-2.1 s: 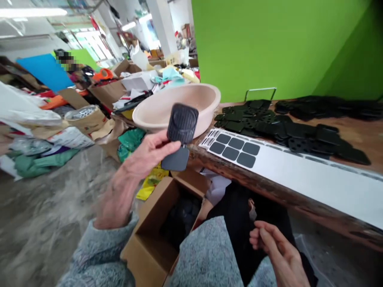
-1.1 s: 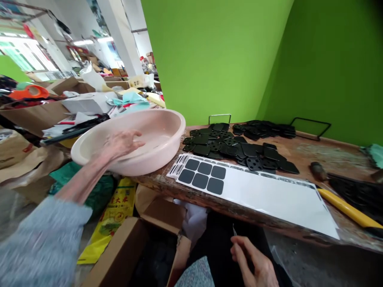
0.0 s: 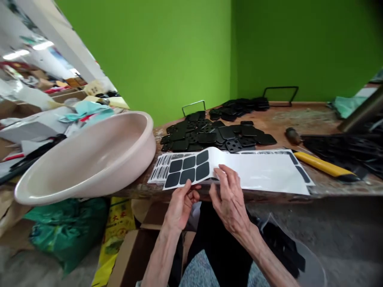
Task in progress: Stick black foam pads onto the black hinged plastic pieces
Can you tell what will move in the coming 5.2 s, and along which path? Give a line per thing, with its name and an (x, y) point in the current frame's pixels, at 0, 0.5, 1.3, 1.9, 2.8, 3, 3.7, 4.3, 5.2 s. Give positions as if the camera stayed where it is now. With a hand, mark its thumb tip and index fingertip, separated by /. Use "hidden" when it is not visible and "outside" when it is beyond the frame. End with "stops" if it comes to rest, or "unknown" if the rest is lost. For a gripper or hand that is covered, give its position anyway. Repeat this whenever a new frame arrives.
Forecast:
black hinged plastic piece: hidden hidden hidden hidden (181, 155) (182, 197) (187, 236) (187, 237) (196, 243)
black foam pad: (203, 171) (203, 174) (225, 161) (200, 180) (214, 152) (195, 179) (201, 217) (211, 263) (229, 264)
left hand: (195, 180)/(197, 186) (195, 181)/(201, 189) (190, 179)/(198, 196) (196, 174)/(202, 169) (174, 147)/(181, 144) (177, 182)/(185, 184) (183, 216)/(187, 220) (173, 219)/(190, 218) (182, 226)/(199, 227)
right hand: (216, 185)/(213, 170) (203, 183)/(202, 180) (231, 162)/(229, 166) (210, 176)/(211, 179) (213, 170)/(219, 160) (194, 204)/(204, 186) (203, 248)/(210, 224) (226, 260)/(227, 230) (242, 253)/(236, 255)

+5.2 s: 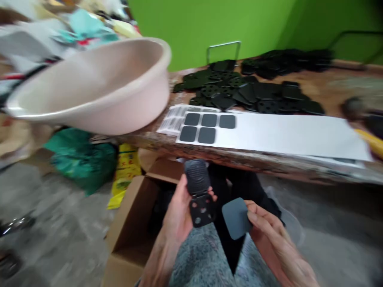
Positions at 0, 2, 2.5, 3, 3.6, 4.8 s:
black hinged plastic piece: (200, 195) hidden hidden (217, 194) (237, 199) (236, 202)
black foam pad: (237, 218) hidden hidden (284, 214) (249, 223) (238, 220)
clear plastic tub of black parts: (282, 222) (283, 208) (283, 211) stops
right hand: (253, 211)/(243, 211) (284, 221)/(285, 223) (281, 208)/(286, 209) (308, 224)/(303, 228) (269, 224)/(261, 231) (256, 221)/(252, 230)

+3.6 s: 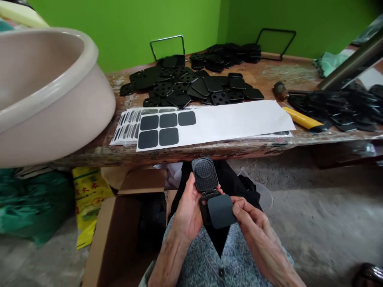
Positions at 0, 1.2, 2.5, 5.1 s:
black hinged plastic piece: (209, 192) (211, 195) (207, 194) (95, 221)
black foam pad: (221, 211) (213, 212) (210, 210) (60, 262)
left hand: (195, 173)/(216, 176) (193, 177)/(214, 181) (193, 177)/(212, 178) (46, 232)/(59, 206)
right hand: (237, 207)/(232, 214) (227, 208)/(226, 216) (224, 208)/(224, 215) unknown

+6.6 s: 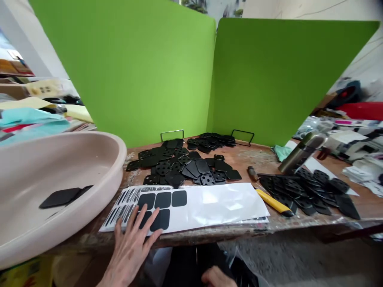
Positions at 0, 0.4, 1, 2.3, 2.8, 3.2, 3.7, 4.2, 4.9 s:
black hinged plastic piece: (205, 173) (205, 173) (207, 175) (213, 187) (213, 187) (212, 185) (191, 204) (181, 212) (180, 220)
black foam pad: (179, 199) (179, 199) (179, 199) (180, 201) (176, 198) (221, 174) (218, 193) (212, 225) (212, 236)
left hand: (156, 227)/(158, 210) (175, 225)/(177, 210) (176, 227)/(178, 211) (169, 205)/(170, 196) (169, 204)/(170, 195) (170, 204)/(170, 195) (183, 194)/(194, 189) (180, 200)/(181, 197) (167, 204)/(184, 206)

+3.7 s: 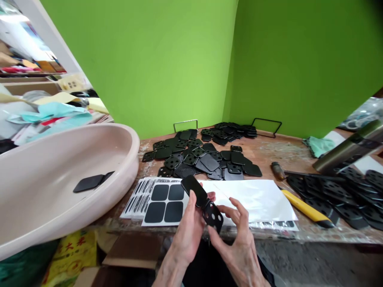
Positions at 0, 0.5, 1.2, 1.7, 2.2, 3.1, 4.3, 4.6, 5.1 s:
black hinged plastic piece: (203, 203) (193, 210) (191, 218) (195, 223) (198, 225) (196, 225) stops
black foam pad: (233, 192) (226, 229) (225, 241) (204, 247) (200, 247) (198, 246) stops
left hand: (194, 193)/(207, 186) (192, 198)/(192, 195) (178, 201)/(195, 205) (182, 203)/(201, 207) (183, 205)/(201, 204) (183, 206)/(200, 207) stops
right hand: (215, 224)/(232, 198) (243, 225)/(243, 209) (237, 245)/(239, 255) (218, 242)/(214, 252) (215, 243)/(213, 253) (212, 242)/(212, 253) (212, 246)/(212, 257) (211, 244)/(209, 251) (210, 243)/(212, 258)

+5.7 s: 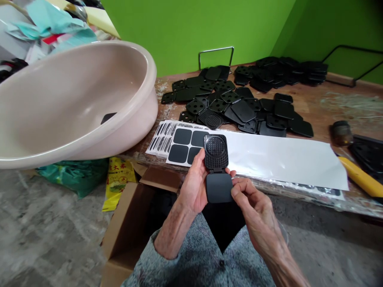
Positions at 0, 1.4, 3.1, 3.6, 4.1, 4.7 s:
black foam pad: (219, 187) (217, 185) hidden hidden (227, 184) (226, 188)
left hand: (204, 150)/(226, 154) (199, 150)/(221, 154) (213, 158)/(213, 151) (213, 160)/(201, 148) (216, 149)/(232, 153) (211, 149)/(240, 159)
right hand: (235, 187)/(235, 197) (236, 186)/(229, 185) (236, 199)/(225, 183) unknown

